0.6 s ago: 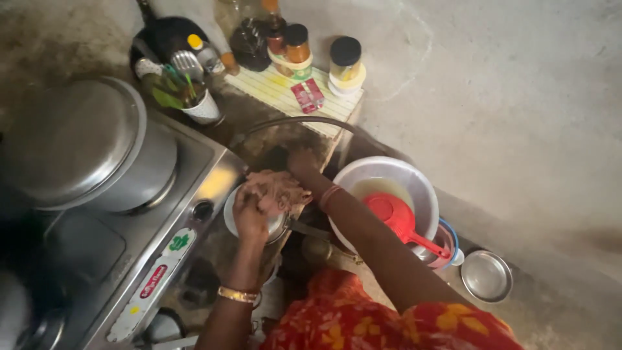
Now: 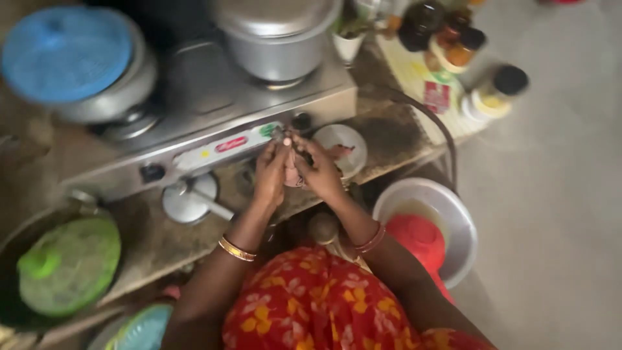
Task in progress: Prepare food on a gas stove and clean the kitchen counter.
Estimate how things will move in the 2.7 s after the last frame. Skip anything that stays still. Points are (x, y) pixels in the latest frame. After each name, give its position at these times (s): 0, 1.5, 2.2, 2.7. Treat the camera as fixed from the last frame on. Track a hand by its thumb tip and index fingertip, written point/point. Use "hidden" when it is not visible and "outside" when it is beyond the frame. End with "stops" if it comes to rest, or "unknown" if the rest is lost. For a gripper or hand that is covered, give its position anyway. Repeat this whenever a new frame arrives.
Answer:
dark grey handled utensil: (282, 139) (268, 169) (251, 170) (277, 181)
left hand: (288, 145)/(290, 133) (266, 167)/(277, 160) (218, 164)/(247, 151) (257, 171)/(272, 146)
right hand: (297, 156)/(296, 136) (302, 149)/(291, 141) (296, 181)/(285, 175) (285, 174)/(280, 147)

